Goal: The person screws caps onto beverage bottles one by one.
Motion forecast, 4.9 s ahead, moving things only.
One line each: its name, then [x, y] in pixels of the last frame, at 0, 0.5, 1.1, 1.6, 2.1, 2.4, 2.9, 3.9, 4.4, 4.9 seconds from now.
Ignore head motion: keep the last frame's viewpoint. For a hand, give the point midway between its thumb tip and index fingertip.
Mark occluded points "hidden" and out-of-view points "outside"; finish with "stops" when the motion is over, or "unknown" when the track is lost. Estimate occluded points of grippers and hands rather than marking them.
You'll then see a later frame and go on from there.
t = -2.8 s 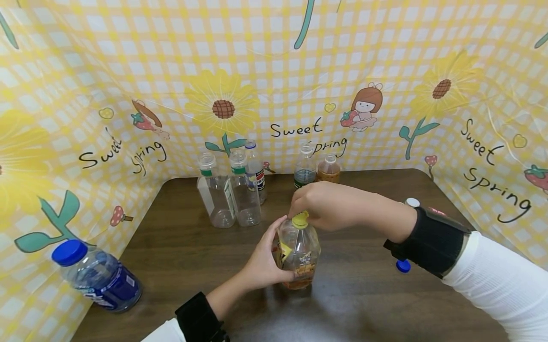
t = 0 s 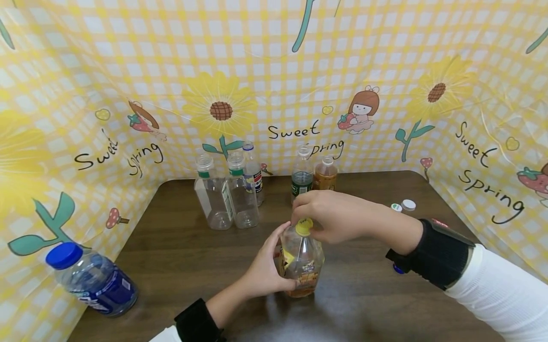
iced tea bottle with yellow label: [302, 261] [301, 263] [300, 259] [298, 258] [294, 255] [293, 256] [292, 259] [252, 249] [210, 242] [173, 236]
yellow bottle cap: [304, 227] [301, 226] [298, 220] [297, 220] [293, 220] [293, 221] [292, 224] [245, 215] [194, 210] [150, 206]
left hand: [287, 248] [286, 249] [287, 246] [285, 246] [280, 245] [279, 246] [278, 249] [237, 243] [193, 237] [156, 232]
right hand: [294, 227] [292, 225] [290, 221] [288, 221] [302, 210] [311, 222] [317, 239] stops

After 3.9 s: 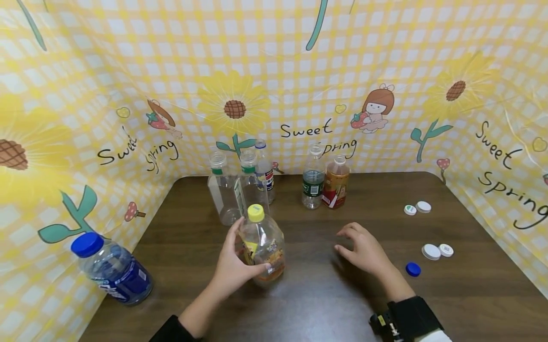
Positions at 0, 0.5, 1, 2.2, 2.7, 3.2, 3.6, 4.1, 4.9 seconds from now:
iced tea bottle with yellow label: [263, 246] [221, 237] [187, 230] [172, 224] stops
yellow bottle cap: [256, 212] [207, 206] [166, 201] [154, 196] stops
left hand: [248, 239] [206, 232] [171, 226] [157, 220] [154, 213] [202, 190] [212, 185] [217, 186] [213, 189]

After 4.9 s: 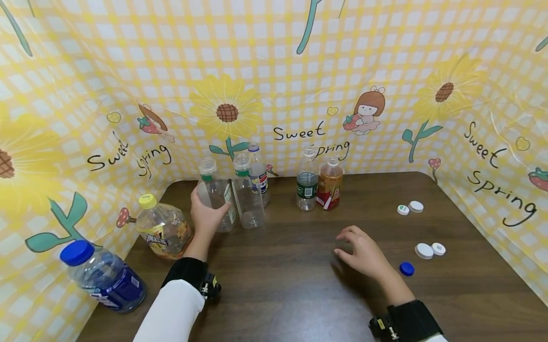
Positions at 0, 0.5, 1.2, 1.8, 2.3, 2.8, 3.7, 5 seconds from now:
clear square bottle with white label: [217, 197] [214, 201] [215, 214] [237, 229] [264, 233] [282, 234] [288, 235] [288, 232]
left hand: [207, 193] [205, 198] [205, 211] [228, 226] [255, 230] [271, 231] [277, 232] [277, 231]
right hand: [327, 244] [327, 245] [327, 245] [326, 245] [324, 246] [324, 246] [386, 219] [403, 210]

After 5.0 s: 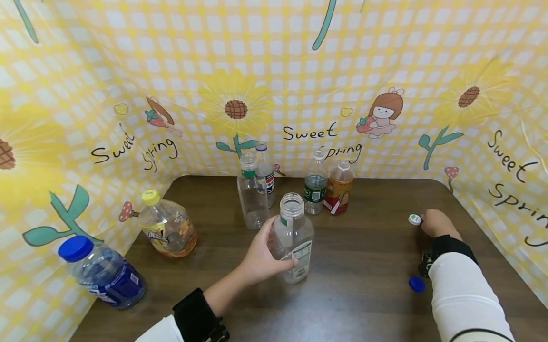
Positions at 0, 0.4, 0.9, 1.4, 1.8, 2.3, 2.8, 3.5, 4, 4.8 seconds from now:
clear square bottle with white label: [294, 238] [293, 238] [291, 239] [290, 240] [292, 241] [298, 243] [300, 245] [304, 249] stops
white bottle cap: hidden hidden hidden [395, 220] [357, 208] [309, 199] [304, 205] [308, 209] [309, 212] [311, 215]
left hand: [282, 236] [282, 236] [280, 236] [279, 237] [281, 238] [286, 240] [289, 240] [292, 245] stops

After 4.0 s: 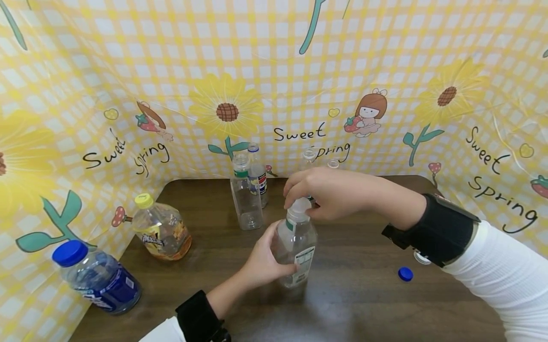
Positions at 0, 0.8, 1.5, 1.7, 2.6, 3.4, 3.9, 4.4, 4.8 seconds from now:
clear square bottle with white label: [296, 245] [297, 246] [297, 248] [297, 248] [296, 246] [292, 244] [291, 243] [282, 244] [253, 243]
white bottle cap: [300, 206] [301, 209] [300, 207] [300, 207] [300, 207] [294, 205] [293, 205] [281, 206] [247, 206]
left hand: [285, 242] [287, 243] [288, 241] [288, 242] [286, 241] [281, 239] [281, 239] [272, 240] [244, 240]
right hand: [289, 210] [289, 214] [286, 209] [286, 210] [290, 205] [327, 225] [327, 247] [328, 253] [327, 253]

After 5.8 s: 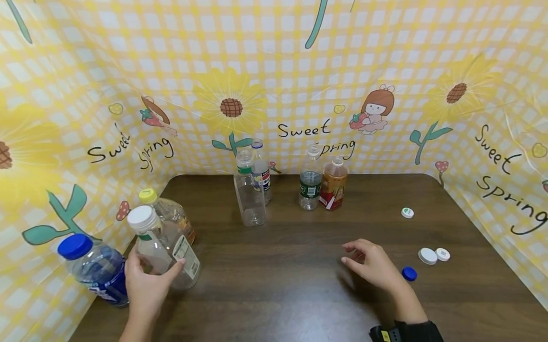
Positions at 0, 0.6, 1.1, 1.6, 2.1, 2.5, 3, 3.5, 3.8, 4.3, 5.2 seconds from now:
clear square bottle with white label: [166, 251] [160, 237] stops
white bottle cap: [142, 219] [138, 202] stops
clear square bottle with green neck band: [249, 190] [249, 190] [249, 190] [249, 190] [249, 190] [249, 190] [250, 191] [249, 192] [247, 193] [244, 199] [265, 225]
left hand: [159, 247] [157, 236] [154, 234] [151, 212] [226, 184] [241, 184] [245, 186] [245, 186] [243, 186] [240, 192] [261, 218]

